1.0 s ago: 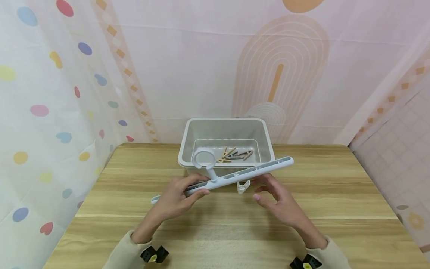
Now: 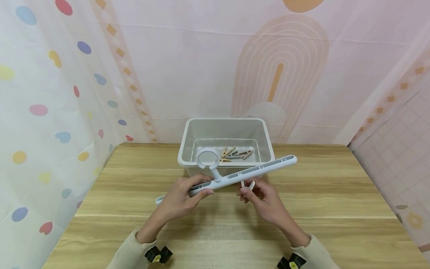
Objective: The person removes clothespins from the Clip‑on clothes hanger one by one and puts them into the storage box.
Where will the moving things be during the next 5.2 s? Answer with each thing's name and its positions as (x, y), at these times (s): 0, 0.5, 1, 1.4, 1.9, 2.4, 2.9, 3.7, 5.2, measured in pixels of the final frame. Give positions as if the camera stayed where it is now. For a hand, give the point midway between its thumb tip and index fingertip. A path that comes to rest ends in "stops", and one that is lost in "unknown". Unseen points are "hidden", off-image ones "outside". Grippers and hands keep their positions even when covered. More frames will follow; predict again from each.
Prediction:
pale blue plastic clip hanger: (226, 180) (227, 183) (227, 183) (227, 183) (228, 181) (224, 180) (218, 181) (211, 183) (208, 185)
white plastic clothespin: (247, 187) (254, 185) (258, 186) (259, 187) (260, 185) (258, 185) (265, 186) (290, 167) (272, 123)
left hand: (204, 187) (204, 189) (205, 190) (204, 190) (205, 190) (202, 188) (197, 188) (190, 190) (188, 191)
right hand: (231, 188) (238, 188) (241, 188) (241, 186) (242, 183) (241, 182) (251, 185) (275, 168) (256, 125)

